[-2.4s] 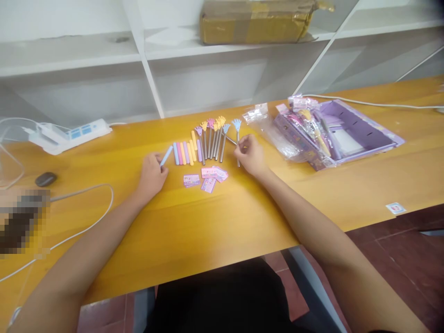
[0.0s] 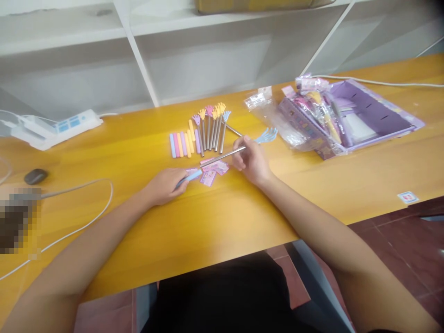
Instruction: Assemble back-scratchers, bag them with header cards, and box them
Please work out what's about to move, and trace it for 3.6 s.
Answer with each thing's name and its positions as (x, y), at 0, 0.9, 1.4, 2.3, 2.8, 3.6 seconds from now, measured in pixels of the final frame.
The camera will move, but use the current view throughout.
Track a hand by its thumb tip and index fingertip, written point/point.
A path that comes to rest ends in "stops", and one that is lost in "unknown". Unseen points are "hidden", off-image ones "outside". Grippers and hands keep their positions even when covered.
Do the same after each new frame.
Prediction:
telescopic metal rod with blue claw: (239, 149) (239, 152) (239, 151) (238, 152) (236, 154) (234, 157)
right hand: (243, 135)/(235, 149) (242, 137)/(235, 151) (242, 139)/(235, 152) (240, 142)/(232, 154) (238, 145)/(228, 157) (239, 144)/(226, 159)

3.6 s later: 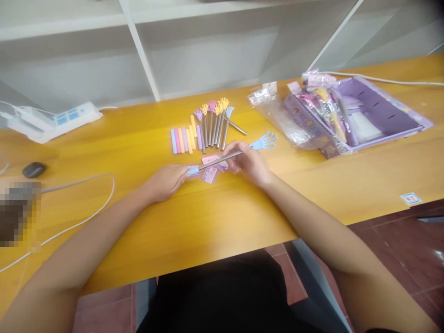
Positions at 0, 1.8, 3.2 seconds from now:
light blue handle grip: (188, 172) (188, 174) (200, 195)
telescopic metal rod with blue claw: (237, 154) (226, 159) (221, 179)
left hand: (189, 175)/(186, 180) (189, 175)/(191, 177) (206, 191)/(197, 205)
right hand: (243, 140)/(228, 156) (243, 142)/(227, 159) (229, 159)/(218, 181)

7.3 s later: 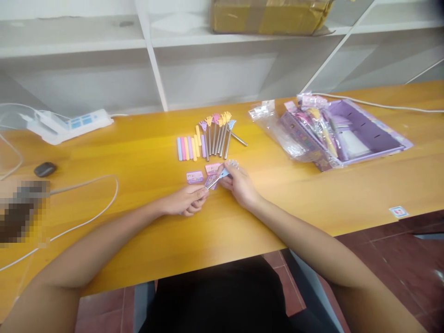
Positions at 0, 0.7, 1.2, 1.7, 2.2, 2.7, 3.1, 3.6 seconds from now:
telescopic metal rod with blue claw: (220, 177) (330, 185) (319, 187) (311, 173) (222, 178) (217, 184) (217, 182) (219, 180)
left hand: (211, 190)/(199, 199) (218, 216)/(201, 223) (215, 216)/(199, 222) (215, 212)/(199, 219) (211, 197)/(200, 208) (213, 196)/(201, 205) stops
right hand: (224, 159)/(220, 175) outside unknown

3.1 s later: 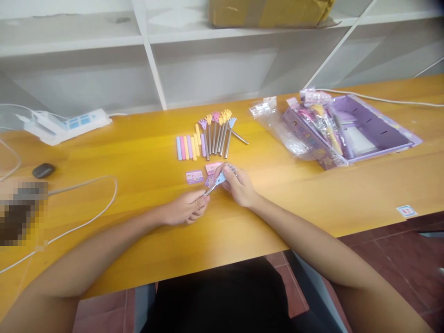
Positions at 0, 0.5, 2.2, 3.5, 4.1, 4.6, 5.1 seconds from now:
telescopic metal rod with blue claw: (217, 182) (220, 180) (305, 163) (216, 171) (215, 170) (214, 169) (212, 167)
clear plastic bag: hidden hidden hidden hidden (283, 130) (276, 118) (186, 139)
left hand: (212, 197)/(201, 205) (212, 194)/(200, 203) (215, 206)/(200, 214) (207, 189)/(203, 199) (206, 188)/(206, 197) (207, 188)/(207, 190) (208, 196)/(211, 191)
right hand: (224, 167)/(215, 178) (227, 166)/(228, 182) unknown

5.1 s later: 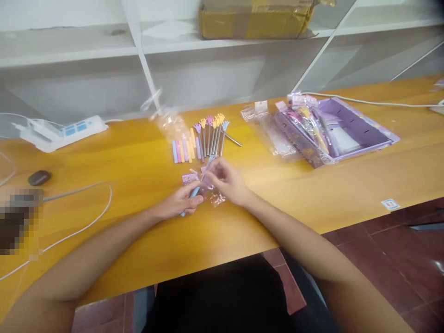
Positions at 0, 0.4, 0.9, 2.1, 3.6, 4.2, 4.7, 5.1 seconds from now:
light blue handle grip: (191, 200) (191, 195) (235, 175) hidden (200, 178) (189, 175) (184, 178) (183, 180)
telescopic metal rod with blue claw: (207, 169) (204, 163) (241, 138) (199, 179) (166, 168) (153, 164) (148, 165) (143, 166)
clear plastic bag: (180, 143) (172, 156) (164, 159) (149, 160) (144, 163) (149, 165) (154, 167) (153, 169)
left hand: (203, 197)/(207, 192) (206, 197)/(203, 203) (197, 186)/(195, 191) (192, 178)/(190, 183) (188, 172)/(184, 185) (182, 168)/(182, 180) (197, 184)/(196, 190) (200, 191)/(201, 188)
right hand: (205, 173)/(212, 172) (201, 176)/(202, 176) (237, 143)/(233, 153) (203, 183)/(204, 183) (204, 181)/(198, 170) (203, 180)/(206, 189) (200, 187)/(205, 185) (200, 190)/(202, 187)

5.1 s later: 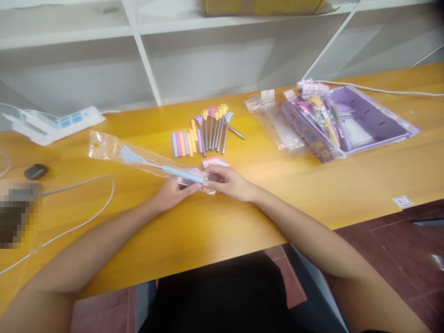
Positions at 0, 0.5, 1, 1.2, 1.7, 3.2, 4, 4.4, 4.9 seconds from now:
light blue handle grip: (183, 175) (177, 167) (179, 167) (186, 172) (192, 178) (200, 186) (210, 242) (209, 253) (210, 258)
telescopic metal rod with blue claw: (140, 160) (146, 145) (147, 144) (161, 143) (160, 151) (181, 150) (205, 196) (203, 207) (203, 213)
clear plastic bag: (151, 164) (157, 152) (158, 151) (163, 148) (162, 153) (183, 160) (205, 224) (205, 235) (205, 239)
left hand: (201, 186)/(202, 183) (190, 173)/(188, 184) (194, 174)/(196, 173) (199, 183)/(201, 185) (203, 193)/(204, 187) (203, 199)/(201, 207) (200, 183)/(198, 172) (200, 187)/(201, 180) (198, 177)/(197, 185)
right hand: (201, 186)/(203, 182) (207, 174)/(202, 169) (205, 187)/(202, 187) (204, 188)/(201, 188) (201, 187)/(203, 178) (204, 184)/(209, 190) (201, 208)/(210, 212) (215, 163)/(213, 165) (210, 174)/(209, 163)

